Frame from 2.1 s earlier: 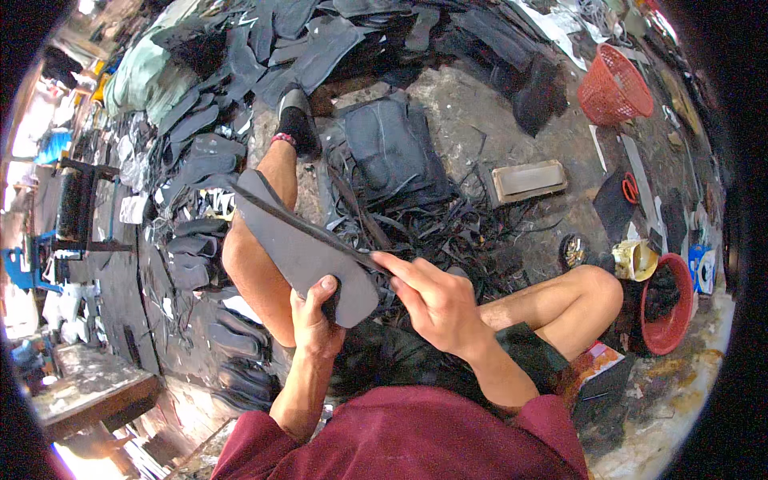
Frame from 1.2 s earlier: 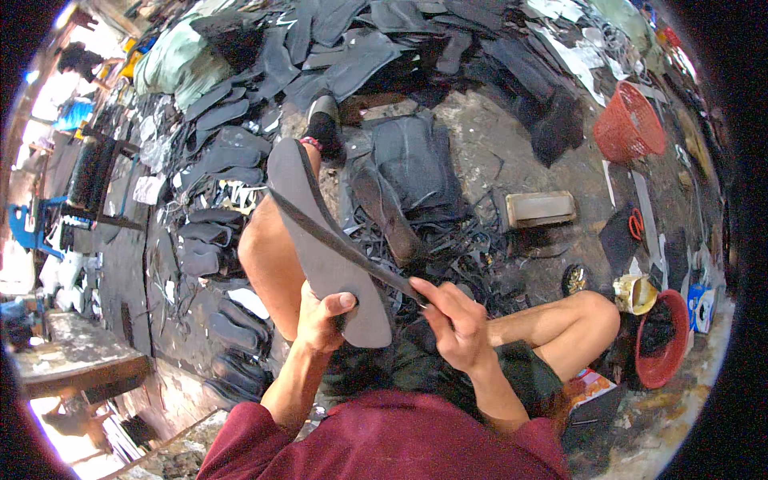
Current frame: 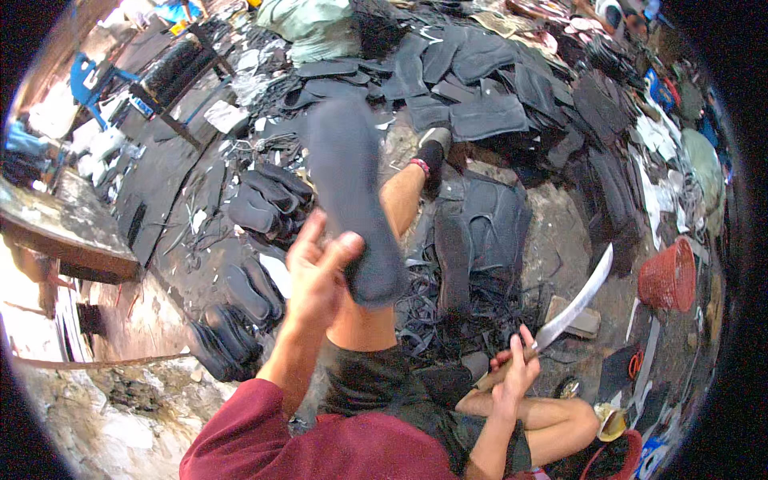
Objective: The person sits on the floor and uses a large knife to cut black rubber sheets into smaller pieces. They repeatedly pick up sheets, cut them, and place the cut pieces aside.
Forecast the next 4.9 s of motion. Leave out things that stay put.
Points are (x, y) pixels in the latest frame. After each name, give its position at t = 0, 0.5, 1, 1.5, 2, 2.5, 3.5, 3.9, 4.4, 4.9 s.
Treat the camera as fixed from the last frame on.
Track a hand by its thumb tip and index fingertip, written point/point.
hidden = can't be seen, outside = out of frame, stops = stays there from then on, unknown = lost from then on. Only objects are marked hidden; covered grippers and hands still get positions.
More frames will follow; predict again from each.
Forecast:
large curved knife with wooden handle: (566, 314) (587, 328) (652, 339) (554, 330) (594, 319) (564, 321) (433, 320) (420, 282) (433, 274) (525, 272)
black rubber sole: (354, 202) (337, 126) stops
black rubber sole: (452, 264) (452, 264) (452, 264) (427, 260) (386, 274) (366, 302) (389, 354) (384, 350) (390, 361) (474, 257)
left hand: (354, 233)/(343, 203) (308, 142)/(307, 153) (404, 213)/(392, 190) (441, 248)/(425, 221) (370, 212)/(387, 206) (388, 233)/(411, 225) (404, 288)/(412, 288) (402, 303)/(408, 298) (413, 312)/(425, 313) (494, 287)/(483, 260)
right hand: (518, 337)/(526, 326) (545, 358)/(550, 348) (626, 373)/(624, 370) (545, 359)/(542, 362) (571, 341)/(591, 327) (602, 412)/(620, 404) (460, 372)/(465, 350) (488, 326)/(479, 301) (465, 298)/(448, 273) (506, 368)/(518, 336)

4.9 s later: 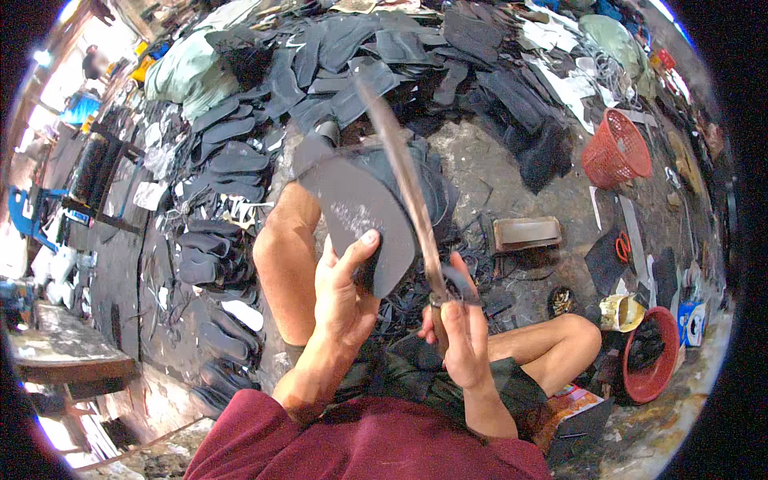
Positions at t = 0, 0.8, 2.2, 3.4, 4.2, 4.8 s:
large curved knife with wooden handle: (415, 210) (331, 231) (323, 283) (384, 302) (371, 205) (447, 143)
black rubber sole: (356, 218) (330, 261) (322, 344) (329, 247) (334, 259) (346, 233)
left hand: (367, 235)/(360, 216) (348, 305)/(334, 270) (332, 303)/(335, 293) (350, 288)/(349, 278) (337, 310)/(350, 293) (333, 318)/(340, 290)
right hand: (441, 309)/(441, 272) (388, 275)/(378, 254) (404, 315)/(390, 287) (442, 351)/(437, 328) (378, 216)/(381, 190) (424, 187)/(428, 173)

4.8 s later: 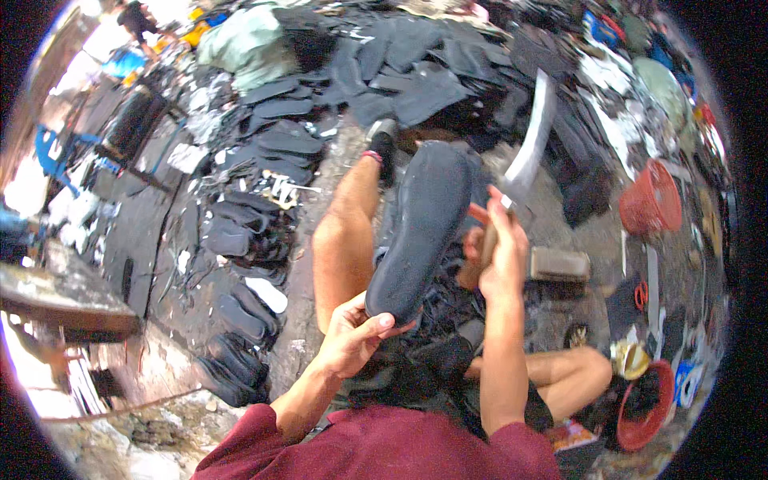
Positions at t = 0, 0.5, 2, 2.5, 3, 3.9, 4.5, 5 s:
large curved knife with wooden handle: (523, 168) (530, 230) (487, 245) (570, 171) (532, 286) (423, 292) (382, 238) (430, 164)
black rubber sole: (420, 234) (292, 150) stops
black rubber sole sheet with white marks: (461, 195) (461, 195) (461, 195) (453, 165) (430, 215) (411, 241) (405, 246) (397, 268)
left hand: (390, 316)/(397, 288) (309, 160)/(313, 170) (458, 228)/(470, 198) (358, 127)/(366, 112) (409, 247)/(394, 230) (397, 276)/(370, 256) (388, 291)/(361, 263) (406, 312)/(384, 280)
right hand: (497, 205)/(497, 192) (498, 256)/(504, 248) (478, 236)/(486, 234) (515, 200)/(528, 203) (488, 352)/(508, 333) (448, 341)/(451, 317) (421, 300)/(426, 273) (419, 241)/(433, 202)

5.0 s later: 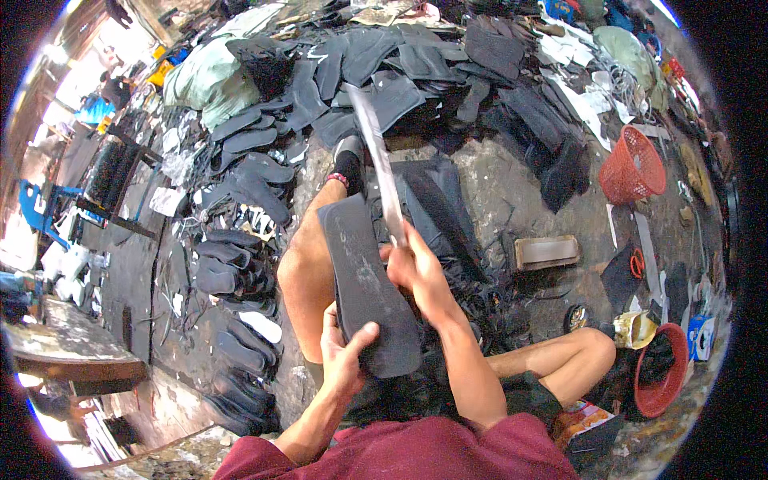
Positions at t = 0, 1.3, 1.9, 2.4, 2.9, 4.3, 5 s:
large curved knife with wooden handle: (384, 180) (332, 306) (445, 240) (400, 307) (344, 188) (466, 237) (480, 282)
black rubber sole sheet with white marks: (368, 288) (356, 372) (373, 236) (359, 273) (364, 285) (389, 360) (372, 348)
left hand: (384, 330)/(359, 301) (379, 333)/(382, 323) (399, 255)/(385, 234) (383, 321)/(383, 291) (381, 348)/(375, 303) (288, 351)/(371, 309) (361, 305)/(385, 261)
right hand: (384, 259)/(394, 217) (406, 302)/(379, 285) (477, 334)/(477, 298) (454, 352)/(450, 327) (402, 248)/(389, 219) (500, 333)/(490, 305) (442, 343)/(438, 320)

